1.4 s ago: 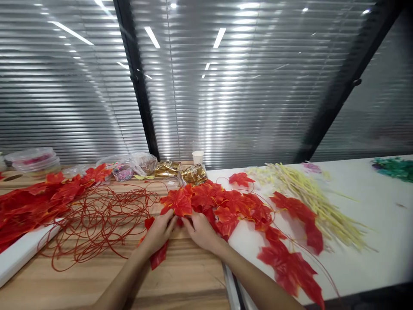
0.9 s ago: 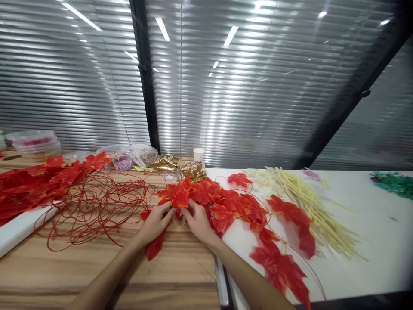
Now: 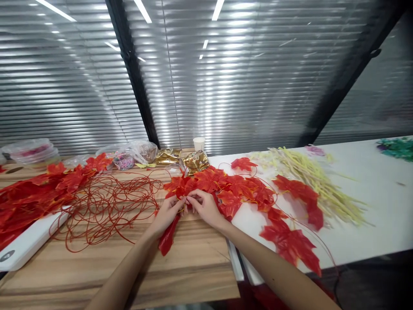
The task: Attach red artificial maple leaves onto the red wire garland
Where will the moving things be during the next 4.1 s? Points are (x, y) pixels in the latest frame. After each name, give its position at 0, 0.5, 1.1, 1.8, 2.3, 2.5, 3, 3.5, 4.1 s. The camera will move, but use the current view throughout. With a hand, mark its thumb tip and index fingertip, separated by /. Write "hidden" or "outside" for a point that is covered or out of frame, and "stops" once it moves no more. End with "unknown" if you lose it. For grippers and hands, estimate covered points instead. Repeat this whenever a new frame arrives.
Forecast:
red maple leaf sprig: (176, 201) (174, 197) (172, 194) (174, 195) stops
left hand: (188, 197)/(188, 205) (181, 193)/(184, 196) (180, 194)/(180, 194) (184, 195)/(183, 197) (184, 194)/(183, 197) (185, 195)/(183, 197) (186, 196)/(183, 199) stops

